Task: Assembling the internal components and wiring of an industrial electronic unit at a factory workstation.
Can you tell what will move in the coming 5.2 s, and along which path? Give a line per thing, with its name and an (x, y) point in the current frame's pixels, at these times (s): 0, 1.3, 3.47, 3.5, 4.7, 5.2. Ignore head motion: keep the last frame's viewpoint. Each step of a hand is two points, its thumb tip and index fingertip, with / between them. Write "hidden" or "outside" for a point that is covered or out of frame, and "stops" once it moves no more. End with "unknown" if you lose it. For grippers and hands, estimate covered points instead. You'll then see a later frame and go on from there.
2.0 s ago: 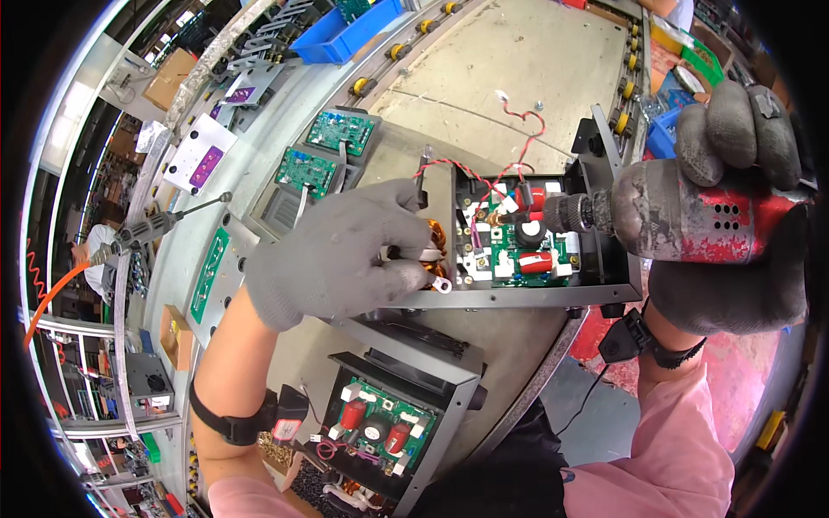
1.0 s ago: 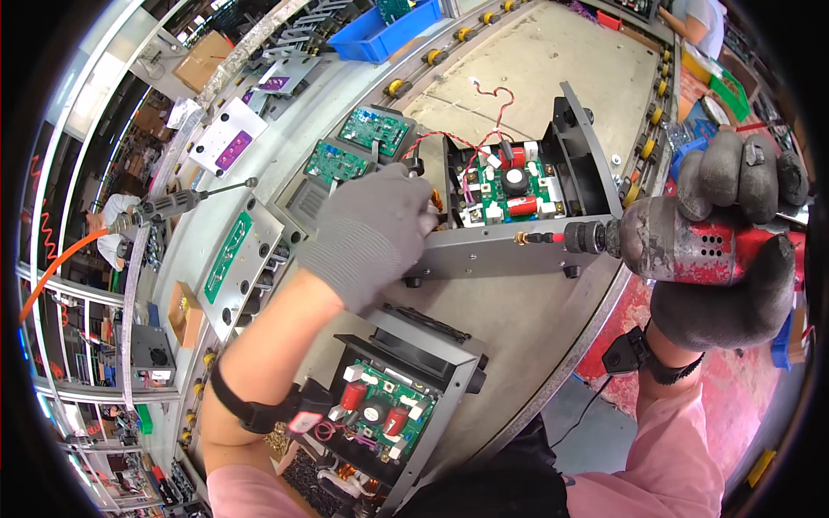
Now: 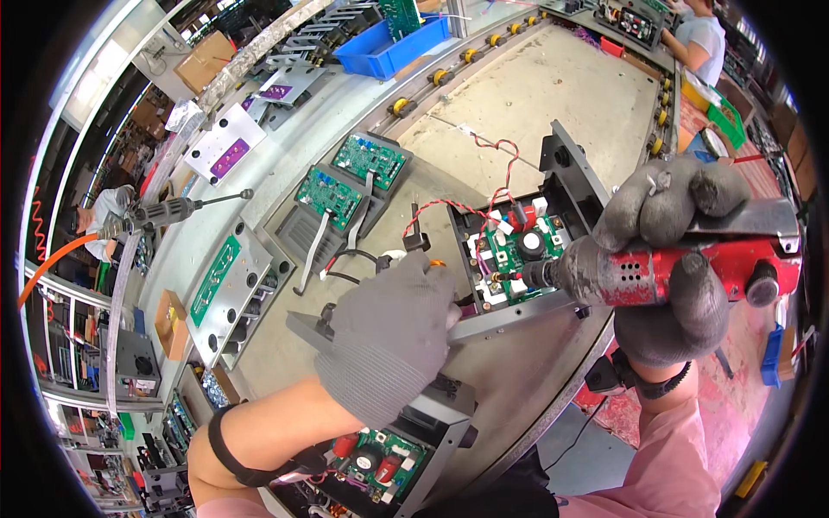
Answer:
red pneumatic screwdriver: (654, 272) (629, 225) (506, 133) (507, 136) (578, 206) (685, 242)
grey electronic chassis with circuit board and coil: (492, 265) (503, 249) (501, 281) (499, 285) (489, 271) (489, 271)
left hand: (445, 312)/(434, 301) (453, 294)/(471, 278) (452, 300)/(467, 265) (453, 306)/(471, 271) (414, 194)/(433, 221) (423, 201)/(404, 181)
right hand: (694, 275)/(692, 166) (673, 218)/(662, 147) (440, 192)/(448, 160) (440, 196)/(448, 165) (616, 174)/(578, 65) unknown

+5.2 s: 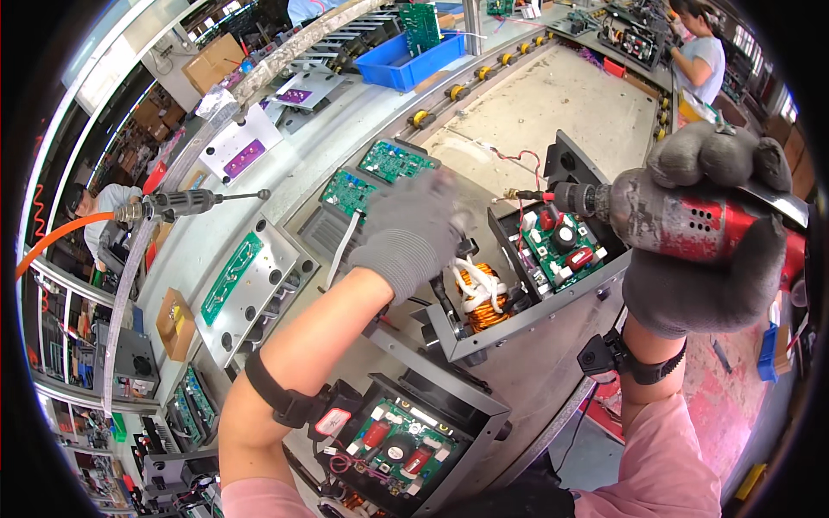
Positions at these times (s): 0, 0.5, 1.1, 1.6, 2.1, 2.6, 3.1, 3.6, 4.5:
red pneumatic screwdriver: (700, 220) (689, 207) (673, 190) (670, 189) (645, 190) (584, 156) (539, 143) (492, 151) (644, 215)
grey electronic chassis with circuit board and coil: (525, 272) (525, 272) (525, 272) (520, 259) (507, 261) (525, 288) (530, 296) (525, 294) (565, 321)
left hand: (461, 204)/(440, 186) (460, 223)/(457, 232) (470, 227)/(463, 227) (473, 253)/(474, 247) (465, 258)/(449, 254) (503, 280)/(481, 280) (502, 286)/(488, 289) (498, 302)/(492, 296) (539, 320)/(536, 332)
right hand: (776, 260)/(762, 142) (770, 225)/(744, 119) (753, 191)/(714, 106) (743, 180)/(702, 104) (732, 189)/(692, 104) (566, 135)/(542, 121) (488, 174)/(486, 144) (457, 185)/(457, 163) (586, 240)/(590, 208)

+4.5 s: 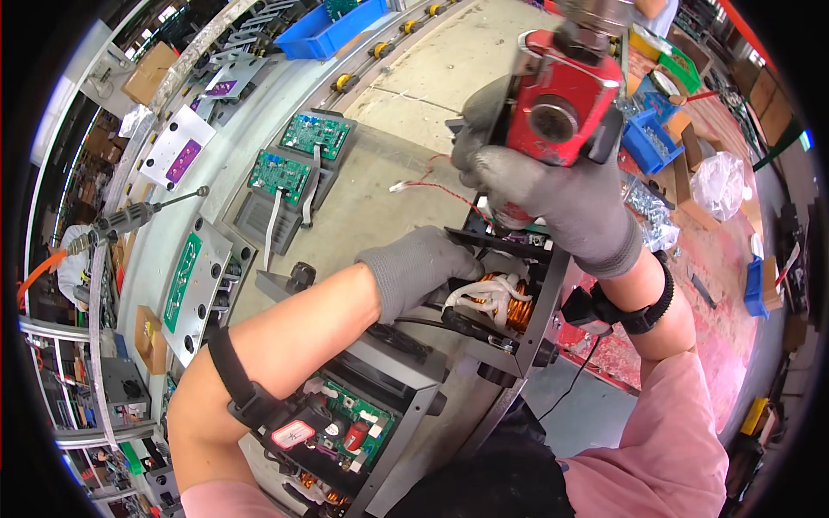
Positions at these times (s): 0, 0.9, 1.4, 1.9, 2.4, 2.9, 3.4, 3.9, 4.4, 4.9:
red pneumatic screwdriver: (551, 123) (795, 345) (708, 225) (689, 213) hidden hidden hidden hidden (689, 347) (689, 347)
grey electronic chassis with circuit board and coil: (508, 265) (588, 329) (586, 332) (585, 329) (602, 326) (594, 292) (600, 247) (618, 220) (501, 286) (464, 241)
grey electronic chassis with circuit board and coil: (347, 434) (347, 434) (347, 434) (347, 434) (347, 434) (347, 434) (347, 434) (342, 422) (354, 417) (350, 393)
left hand: (475, 268)/(476, 281) (555, 309)/(551, 271) (579, 295)/(575, 272) (580, 277)/(574, 262) (557, 353)/(527, 291) (568, 352)/(544, 300) (252, 394)/(225, 333) (312, 432)/(316, 398) (297, 443)/(315, 431) (309, 428)/(322, 412)
right hand: (472, 165)/(477, 127) (706, 303)/(711, 204) (639, 273)/(656, 193) (615, 274)/(619, 203) unknown

